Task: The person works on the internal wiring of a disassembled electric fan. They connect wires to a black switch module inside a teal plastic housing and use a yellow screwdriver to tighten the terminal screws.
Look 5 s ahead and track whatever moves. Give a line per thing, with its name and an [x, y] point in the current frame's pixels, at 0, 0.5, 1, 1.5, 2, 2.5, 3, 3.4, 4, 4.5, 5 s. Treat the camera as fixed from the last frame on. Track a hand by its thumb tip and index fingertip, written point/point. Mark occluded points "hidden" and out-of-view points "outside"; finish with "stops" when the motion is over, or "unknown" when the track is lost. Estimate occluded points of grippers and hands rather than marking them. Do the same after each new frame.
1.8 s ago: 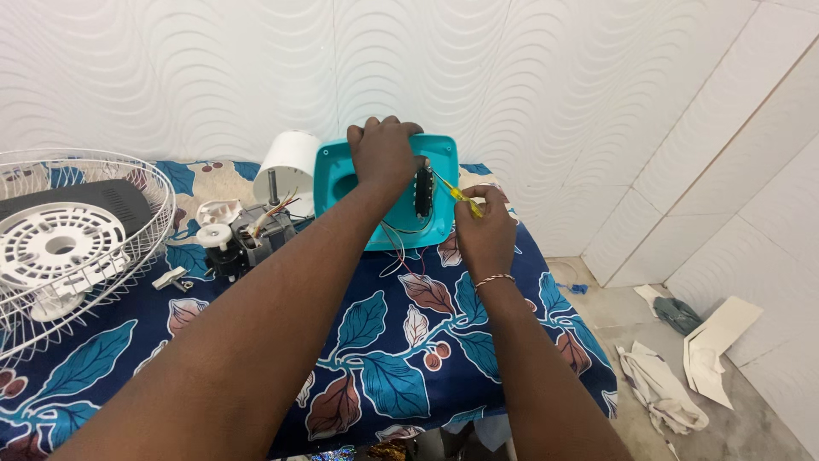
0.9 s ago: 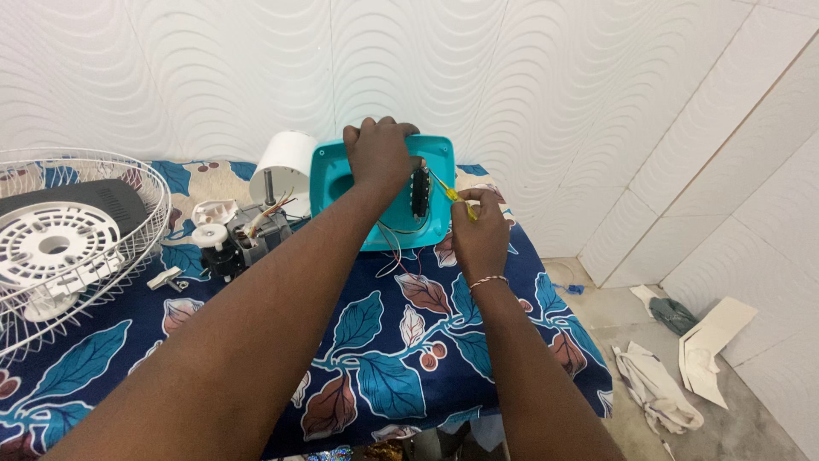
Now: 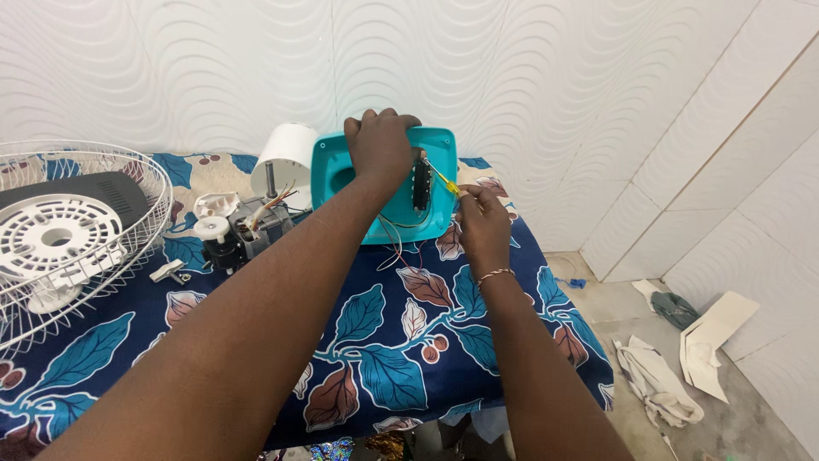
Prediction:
yellow screwdriver: [452, 187] [451, 178] [447, 171] [445, 170] [446, 171] [448, 169] [443, 166] [445, 171] [443, 174] [444, 170] [450, 163]
right hand: [463, 194]/[458, 192] [448, 181]/[455, 173] [451, 163]/[462, 178] [450, 165]/[463, 178] [446, 169]/[461, 176] [451, 161]/[463, 171] [438, 166]/[455, 168] [437, 171]/[458, 166] [439, 176]/[451, 167] [434, 173]/[457, 168] [443, 157]/[464, 161]

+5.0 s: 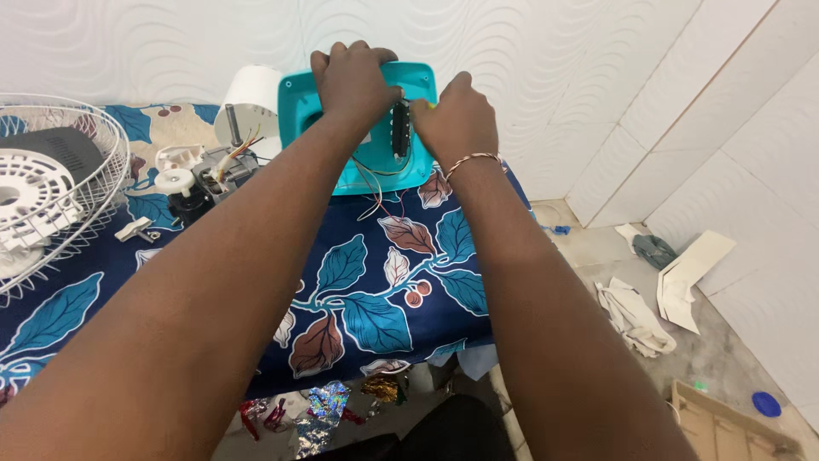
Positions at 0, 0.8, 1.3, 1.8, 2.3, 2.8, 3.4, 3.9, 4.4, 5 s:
yellow screwdriver: [431, 105] [420, 105] [419, 107] [418, 113] [417, 110] [414, 103] [427, 138] [360, 193] [305, 242] [300, 241]
left hand: [398, 95]/[392, 63] [395, 97]/[390, 65] [393, 98]/[390, 66] [391, 95]/[389, 62] [392, 97]/[391, 63] [389, 99]/[392, 65] [393, 90]/[398, 34] [292, 194]/[301, 158] [118, 276]/[122, 253] [105, 269]/[115, 252]
right hand: [424, 98]/[447, 102] [416, 107]/[432, 102] [419, 106]/[435, 101] [414, 114]/[435, 110] [409, 105]/[430, 115] [415, 100]/[430, 116] [417, 144]/[437, 134] [360, 206]/[368, 190] [306, 249]/[306, 229] [313, 239]/[317, 229]

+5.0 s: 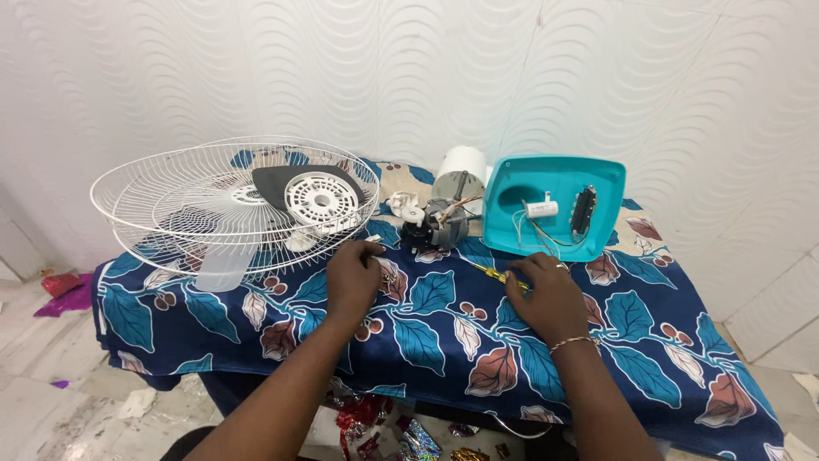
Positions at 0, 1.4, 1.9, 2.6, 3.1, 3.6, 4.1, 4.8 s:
small metal screw: hidden hidden hidden hidden hidden hidden [373, 258] [530, 262]
left hand: [370, 260]/[377, 251] [375, 285]/[383, 272] [374, 281]/[380, 265] [370, 272]/[376, 260] [382, 274]/[379, 268] [380, 277]/[379, 267] [375, 263]/[374, 258] [526, 261]/[526, 254]
right hand: [508, 276]/[510, 270] [508, 270]/[514, 271] [508, 268]/[514, 270] [510, 267]/[516, 269] [510, 268]/[515, 269] [512, 267]/[517, 267] [512, 268]/[517, 268] [531, 266]/[543, 246]

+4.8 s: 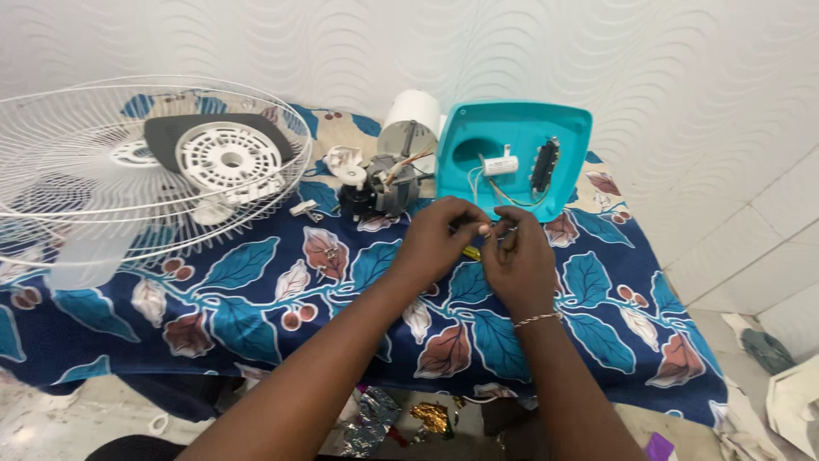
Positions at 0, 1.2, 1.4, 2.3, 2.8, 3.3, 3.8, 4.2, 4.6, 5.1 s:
small metal screw: [488, 229] [562, 187] [571, 184] [534, 194] stops
left hand: [483, 228]/[483, 219] [525, 205]/[528, 199] [529, 205]/[534, 196] [535, 215]/[537, 190] [532, 212]/[534, 187] [530, 213]/[535, 189] [534, 204]/[529, 180] [540, 191]/[533, 183] [533, 190]/[543, 184] [524, 182]/[529, 186]
right hand: [488, 233]/[502, 211] [566, 191]/[565, 187] [572, 182]/[571, 180] [538, 197]/[540, 195] [537, 194]/[540, 191] [539, 193]/[544, 192] [538, 193]/[546, 192] [538, 192]/[545, 193] [541, 194]/[548, 196] [517, 219]/[519, 226]

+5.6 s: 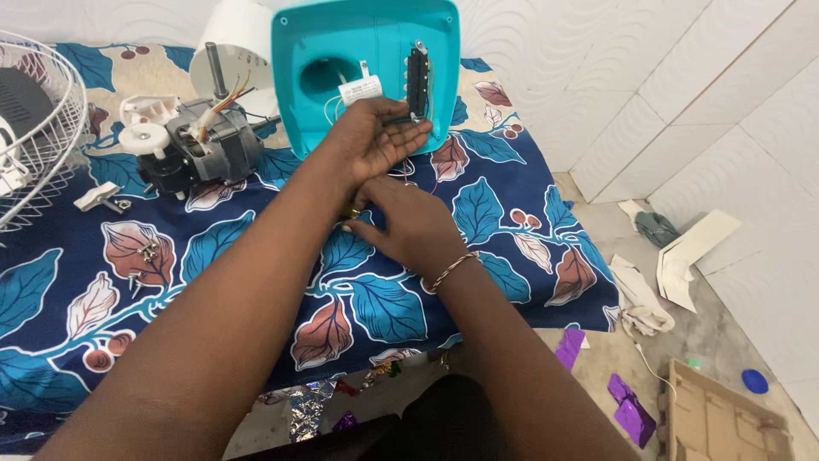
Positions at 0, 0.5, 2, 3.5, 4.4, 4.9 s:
yellow screwdriver: [351, 214] [404, 200] [452, 155] [451, 154] [442, 131] [440, 128]
right hand: [349, 227]/[360, 206] [419, 203]/[417, 191] [454, 159]/[460, 155] [450, 156]/[460, 150] [442, 129]/[460, 127] [438, 132]/[463, 133]

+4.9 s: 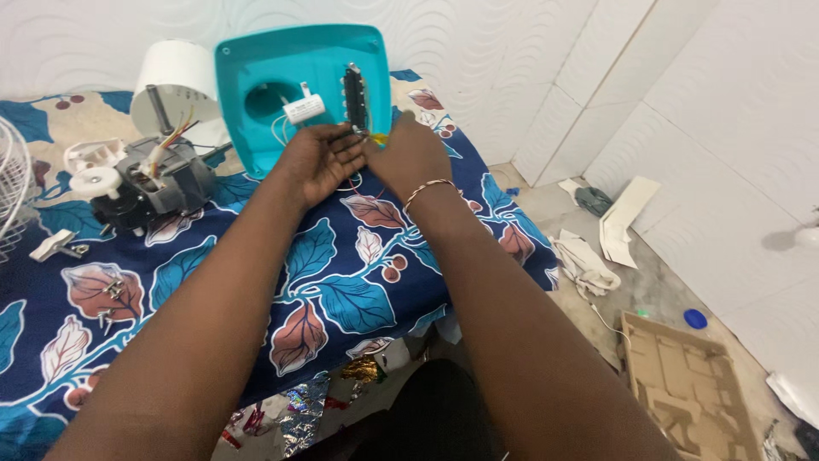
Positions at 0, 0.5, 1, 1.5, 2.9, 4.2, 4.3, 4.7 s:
left hand: [343, 124]/[354, 126] [342, 124]/[355, 127] [340, 126]/[357, 127] [335, 121]/[354, 127] [332, 118]/[356, 125] [325, 124]/[350, 125] stops
right hand: [375, 141]/[398, 139] [376, 134]/[393, 140] [374, 133]/[382, 121] [386, 131]/[397, 152] [381, 138]/[391, 134] [378, 137]/[377, 144] [374, 140]/[380, 148] [370, 135]/[387, 137]

